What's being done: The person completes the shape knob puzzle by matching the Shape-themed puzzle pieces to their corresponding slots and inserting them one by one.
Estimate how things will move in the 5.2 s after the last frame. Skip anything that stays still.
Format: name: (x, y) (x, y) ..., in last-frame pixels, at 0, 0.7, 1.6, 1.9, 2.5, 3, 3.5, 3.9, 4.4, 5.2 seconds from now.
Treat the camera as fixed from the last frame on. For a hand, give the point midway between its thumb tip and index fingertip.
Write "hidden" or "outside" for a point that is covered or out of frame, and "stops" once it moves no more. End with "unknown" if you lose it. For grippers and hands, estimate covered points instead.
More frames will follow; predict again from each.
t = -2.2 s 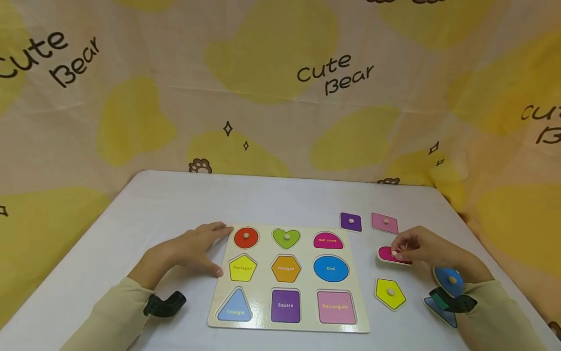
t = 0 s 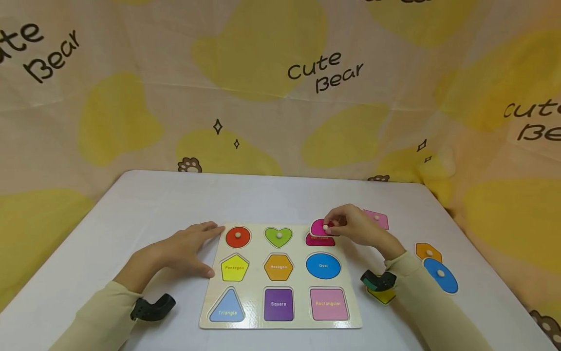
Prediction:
right hand: (322, 230) (318, 238) (315, 238) (318, 235) (333, 225) (351, 253) (365, 272) (374, 285) (380, 288) (380, 288)

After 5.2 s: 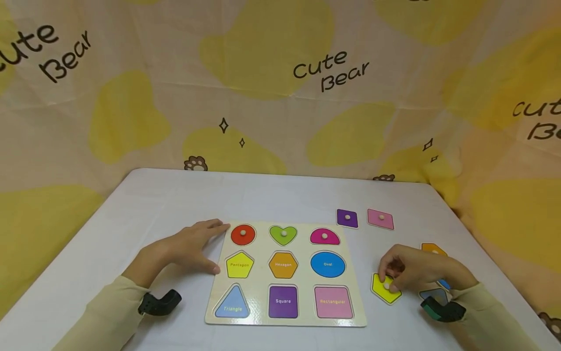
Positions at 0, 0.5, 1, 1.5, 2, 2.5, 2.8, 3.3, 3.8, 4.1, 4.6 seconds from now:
yellow pentagon puzzle piece: (386, 288) (383, 282) (369, 266) (355, 250) (333, 244) (311, 243) (299, 242) (281, 246) (259, 250) (247, 254) (239, 258)
right hand: (384, 287) (381, 280) (367, 266) (354, 252) (332, 246) (309, 244) (296, 245) (278, 247) (257, 251) (246, 254) (237, 259)

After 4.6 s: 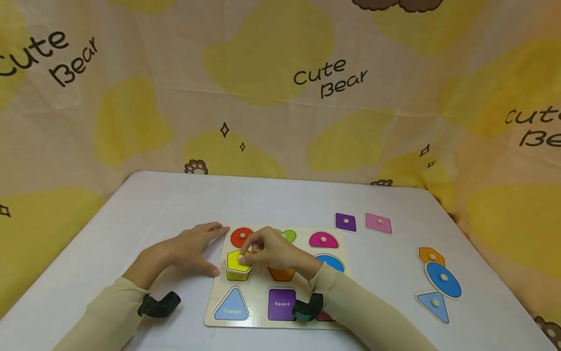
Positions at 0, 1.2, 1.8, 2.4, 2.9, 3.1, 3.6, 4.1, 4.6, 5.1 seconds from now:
right hand: (237, 262) (236, 267) (235, 268) (234, 268) (233, 268) (233, 267) (240, 251) (273, 239) (303, 236) (332, 232)

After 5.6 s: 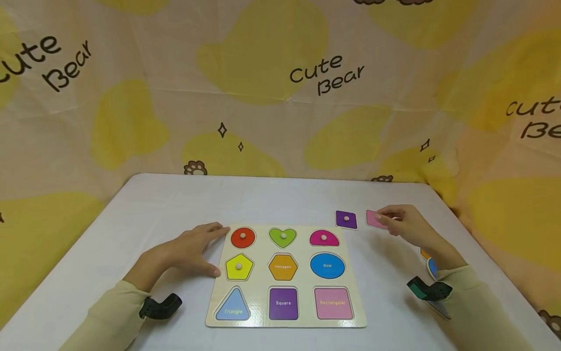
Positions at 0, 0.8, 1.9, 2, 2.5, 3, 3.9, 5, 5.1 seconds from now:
orange hexagon puzzle piece: (425, 254) (425, 254) (434, 251) (434, 251) (430, 244) (424, 241) (409, 241) (391, 243) (389, 243)
right hand: (371, 219) (408, 230) (432, 255) (431, 255) (426, 245) (419, 241) (405, 240) (384, 243) (382, 242)

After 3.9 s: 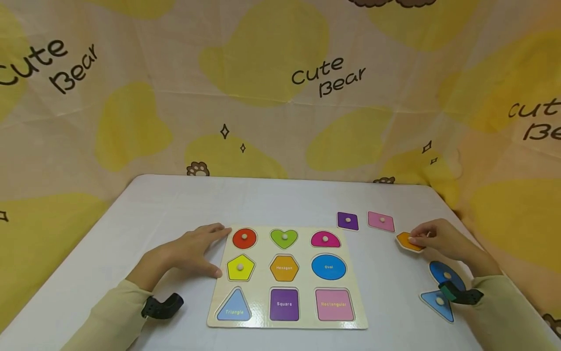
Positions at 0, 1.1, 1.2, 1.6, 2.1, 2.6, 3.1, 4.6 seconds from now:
orange hexagon puzzle piece: (410, 242) (391, 244) (389, 244) (370, 237) (345, 233) (319, 236) (297, 243) (282, 261)
right hand: (406, 241) (386, 244) (384, 244) (365, 237) (341, 234) (314, 237) (294, 242) (280, 263)

